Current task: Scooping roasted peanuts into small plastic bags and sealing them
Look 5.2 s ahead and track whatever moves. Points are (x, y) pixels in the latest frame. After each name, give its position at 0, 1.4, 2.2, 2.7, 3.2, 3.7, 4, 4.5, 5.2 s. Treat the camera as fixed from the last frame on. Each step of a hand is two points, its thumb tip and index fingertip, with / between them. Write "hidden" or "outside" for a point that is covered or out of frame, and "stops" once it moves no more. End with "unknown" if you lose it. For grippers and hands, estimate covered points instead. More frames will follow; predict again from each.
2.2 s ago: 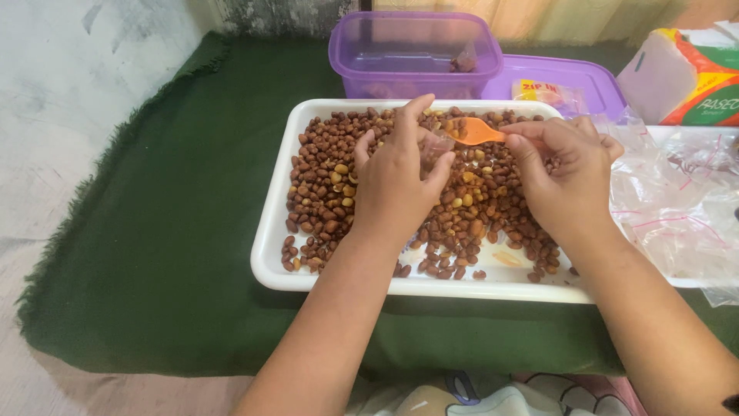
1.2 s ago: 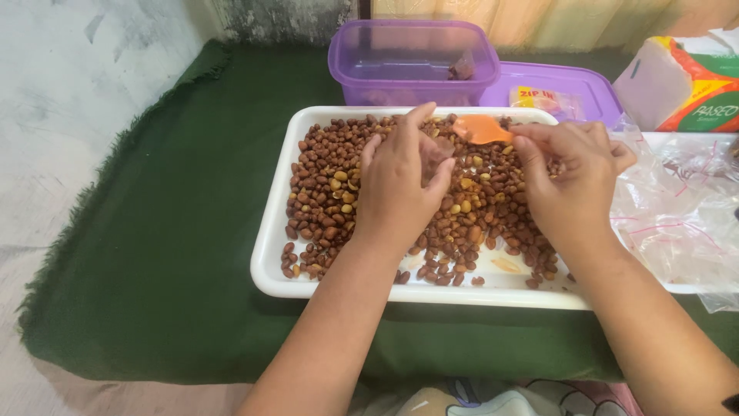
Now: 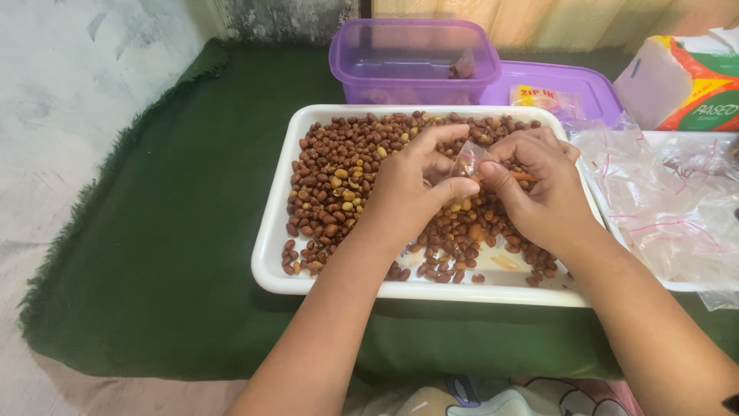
small clear zip bag: (468, 165) (477, 159) (473, 157) (463, 165) (479, 166) (487, 163) (481, 165) (477, 156) (482, 163)
left hand: (473, 184)/(468, 128) (471, 150)/(476, 150) (494, 164)/(482, 148) (483, 173)/(476, 164) (477, 160)/(476, 154) (487, 159)/(484, 155) (492, 163)/(487, 151) (491, 178)/(482, 140) (483, 165)/(482, 149)
right hand: (480, 162)/(488, 169) (480, 156)/(485, 148) (497, 145)/(494, 148) (487, 153)/(484, 158) (487, 159)/(487, 164) (494, 160)/(493, 165) (488, 163)/(485, 161) (493, 157)/(491, 155) (496, 155)/(494, 156)

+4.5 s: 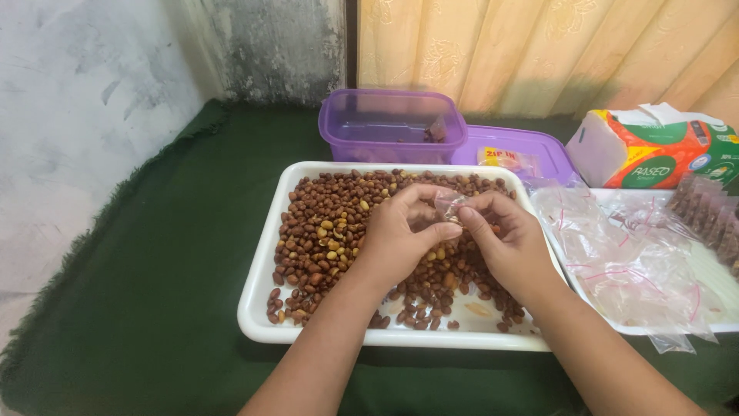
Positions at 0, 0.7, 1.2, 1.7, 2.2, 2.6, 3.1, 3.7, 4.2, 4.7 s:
small clear zip bag: (449, 208) (454, 214) (453, 215) (541, 200) outside outside outside outside outside outside
left hand: (462, 228)/(453, 195) (455, 217)/(453, 203) (453, 208)/(451, 205) (546, 193)/(537, 192) outside outside outside outside outside (613, 204)/(627, 201)
right hand: (463, 209)/(461, 208) (465, 208)/(464, 208) (460, 211)/(460, 207) (554, 195)/(555, 194) outside outside outside outside outside outside

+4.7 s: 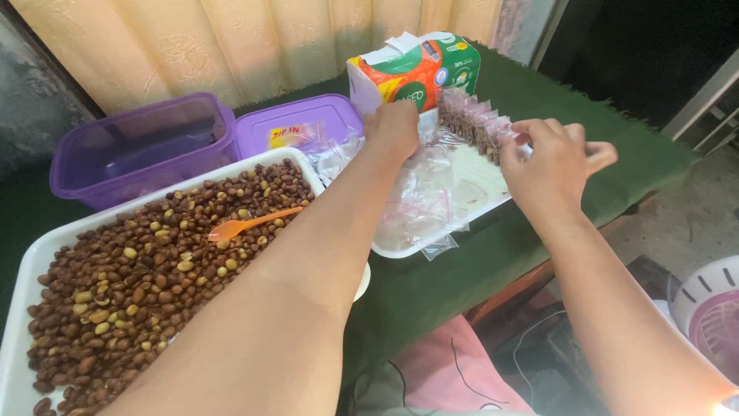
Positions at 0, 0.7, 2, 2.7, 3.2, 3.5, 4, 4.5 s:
small orange plastic spoon: (240, 226) (240, 226) (240, 226) (244, 219) (253, 198) (238, 211) (235, 222) (243, 206)
small clear zip bag: (510, 144) (534, 159) hidden hidden hidden hidden hidden hidden
small clear zip bag: hidden (302, 141) (215, 210) (127, 230) (148, 232) (150, 233) stops
left hand: (401, 139)/(411, 132) (311, 148)/(298, 124) (218, 232)/(200, 191) (148, 220)/(126, 203) (168, 231)/(149, 214) (172, 232)/(149, 212) (174, 233)/(148, 205) (169, 232)/(155, 208)
right hand: (513, 137)/(511, 137) (431, 152)/(413, 129) (233, 207)/(237, 216) (264, 218)/(263, 210) (272, 191)/(270, 190) (252, 202)/(252, 202) (246, 214)/(246, 212) (257, 200)/(259, 199)

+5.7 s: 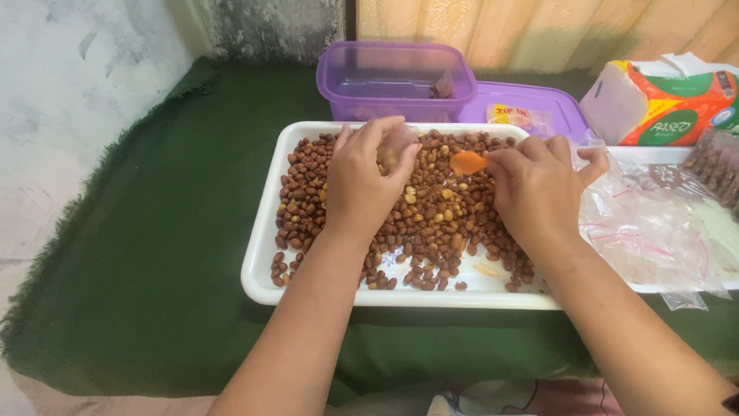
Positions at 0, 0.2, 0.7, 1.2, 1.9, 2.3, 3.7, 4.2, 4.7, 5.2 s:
small orange plastic spoon: (477, 163) (462, 172) (462, 171) (457, 133) (443, 173) (457, 156) (437, 200) (457, 227) (461, 189) (453, 196)
small clear zip bag: (396, 148) (395, 150) (403, 155) (409, 156) (393, 148) (407, 158) (397, 157) stops
left hand: (415, 148)/(403, 126) (416, 148)/(403, 125) (421, 157)/(409, 132) (425, 165)/(407, 122) (410, 146)/(380, 101) (420, 160)/(394, 102) (412, 160)/(404, 124) (413, 160)/(403, 123) (411, 155)/(401, 124) (409, 155)/(403, 127)
right hand: (498, 160)/(491, 163) (481, 169)/(479, 173) (479, 167)/(480, 167) (481, 124)/(473, 132) (454, 169)/(455, 166) (468, 151)/(470, 149) (451, 192)/(447, 190) (466, 217)/(466, 221) (481, 184)/(480, 178) (473, 194)/(470, 187)

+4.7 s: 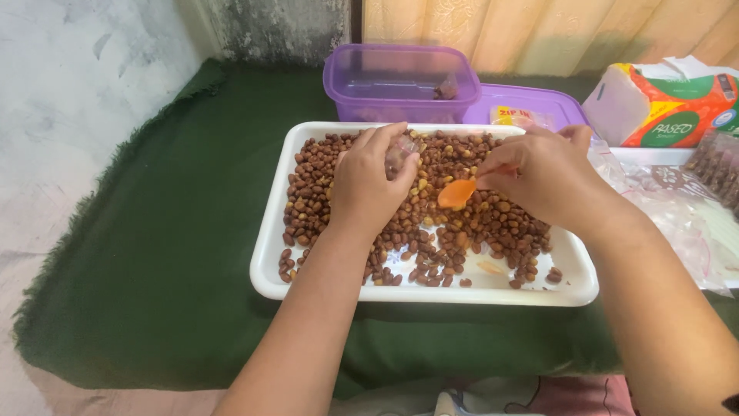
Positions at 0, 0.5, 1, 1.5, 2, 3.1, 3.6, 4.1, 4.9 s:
small orange plastic spoon: (465, 190) (457, 197) (436, 210) (473, 141) (496, 162) (471, 169) (495, 169) (468, 176) (475, 145)
small clear zip bag: (401, 155) (400, 156) (400, 155) (419, 163) (409, 161) (413, 162) (415, 163) (417, 163) (423, 166)
left hand: (416, 156)/(407, 126) (414, 156)/(408, 129) (414, 156)/(409, 128) (433, 171)/(424, 126) (425, 163)/(406, 112) (428, 163)/(416, 115) (431, 163)/(419, 121) (429, 163)/(419, 119) (437, 171)/(423, 121)
right hand: (485, 185)/(485, 179) (477, 194)/(474, 188) (450, 204)/(450, 200) (489, 137)/(490, 138) (508, 155)/(512, 163) (489, 163)/(486, 162) (512, 160)/(508, 166) (481, 173)/(485, 171) (487, 141)/(485, 149)

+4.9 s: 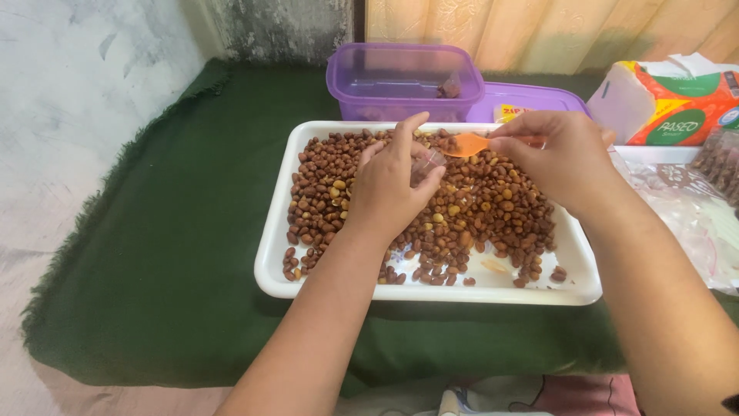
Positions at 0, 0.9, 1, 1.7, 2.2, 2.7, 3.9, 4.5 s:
small orange plastic spoon: (478, 143) (524, 149) (512, 158) (517, 169) (551, 204) (536, 177) (526, 171) (514, 149)
left hand: (441, 170)/(427, 119) (435, 161)/(419, 112) (439, 164)/(422, 113) (441, 171)/(427, 119) (446, 173)/(434, 119) (446, 177)/(437, 126) stops
right hand: (491, 140)/(489, 147) (559, 146)/(539, 156) (532, 158)/(525, 157) (540, 162)/(529, 171) (573, 186)/(575, 207) (555, 166)/(555, 175) (542, 172)/(541, 174) (529, 144)/(529, 156)

